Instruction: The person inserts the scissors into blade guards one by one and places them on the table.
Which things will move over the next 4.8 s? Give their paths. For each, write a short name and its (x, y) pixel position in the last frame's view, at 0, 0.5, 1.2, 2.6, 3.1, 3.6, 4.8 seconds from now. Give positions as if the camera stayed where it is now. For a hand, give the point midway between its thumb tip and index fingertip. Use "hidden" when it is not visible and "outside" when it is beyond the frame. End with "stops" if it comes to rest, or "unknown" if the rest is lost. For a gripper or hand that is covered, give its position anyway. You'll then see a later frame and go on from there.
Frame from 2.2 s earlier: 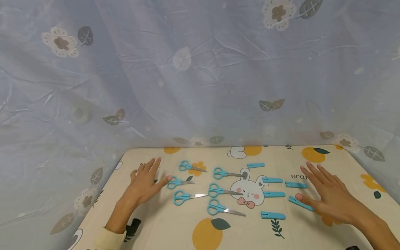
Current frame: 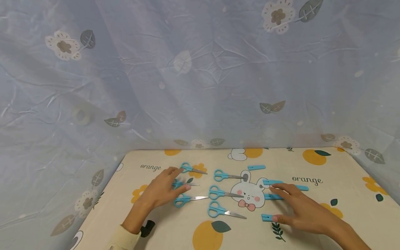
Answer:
left hand: (186, 177) (190, 179) (192, 185) (191, 198) (189, 200) stops
right hand: (268, 203) (264, 209) (264, 217) stops

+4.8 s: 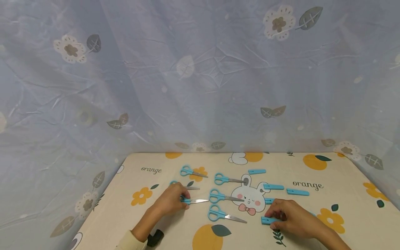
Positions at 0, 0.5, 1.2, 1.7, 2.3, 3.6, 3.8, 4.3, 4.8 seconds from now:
blue-handled scissors: (191, 201) (190, 200) (189, 196) (189, 197) (189, 195) (199, 185) (201, 184) (207, 183) (211, 182)
blue blade guard: (271, 221) (270, 217) (270, 214) (271, 214) (270, 208) (259, 200) (257, 199) (252, 195) (249, 192)
left hand: (189, 204) (188, 202) (189, 198) (188, 198) (187, 191) (197, 181) (200, 180) (205, 180) (209, 180)
right hand: (265, 222) (264, 217) (266, 215) (267, 215) (267, 208) (257, 199) (255, 198) (251, 194) (248, 190)

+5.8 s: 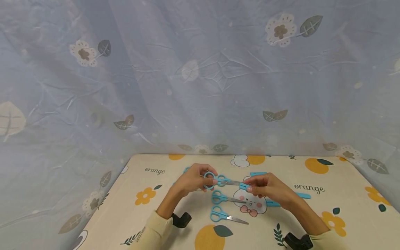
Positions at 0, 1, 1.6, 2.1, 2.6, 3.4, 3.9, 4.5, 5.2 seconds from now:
blue-handled scissors: (219, 181) (223, 182) (225, 181) (228, 180) (228, 181) (230, 182) stops
left hand: (216, 178) (220, 179) (223, 179) (226, 178) (226, 178) (227, 180) (227, 181) (228, 183) (230, 184)

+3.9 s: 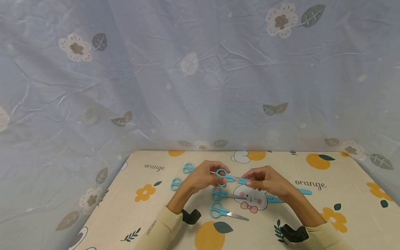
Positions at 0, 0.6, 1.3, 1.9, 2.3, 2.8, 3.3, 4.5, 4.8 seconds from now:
left hand: (227, 177) (228, 179) (230, 180) (231, 181) (232, 182) (232, 182) (233, 183) (234, 183) (236, 186)

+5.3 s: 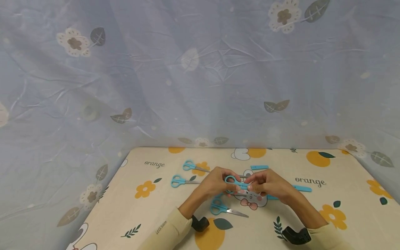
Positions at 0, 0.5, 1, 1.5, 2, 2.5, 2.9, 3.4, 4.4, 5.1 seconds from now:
blue-handled scissors: (238, 183) (239, 185) (240, 187) (243, 189) (248, 197) (255, 203) (260, 210) (265, 215) (274, 221) (277, 224)
blue blade guard: (245, 186) (246, 188) (248, 190) (252, 193) (259, 200) (266, 206) (273, 214) (279, 218) (291, 224) (294, 226)
left hand: (240, 186) (242, 188) (243, 189) (244, 190) (245, 193) (248, 199) (253, 205) (257, 210) (266, 216) (270, 218)
right hand: (245, 185) (247, 186) (249, 188) (254, 192) (261, 197) (268, 203) (276, 211) (285, 216) (298, 221) (301, 223)

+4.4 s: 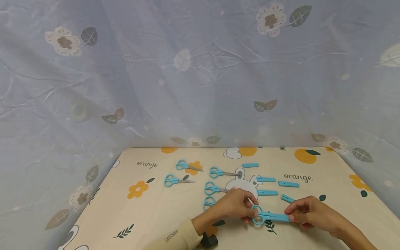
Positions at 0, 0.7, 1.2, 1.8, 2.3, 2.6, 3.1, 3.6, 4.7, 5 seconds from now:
left hand: (257, 211) (261, 213) (259, 212) (253, 208) (244, 204) (234, 198) (220, 195) (215, 197) (213, 202) (213, 203)
right hand: (286, 214) (290, 217) (288, 217) (285, 212) (284, 211) (284, 211) (285, 208) (287, 201) stops

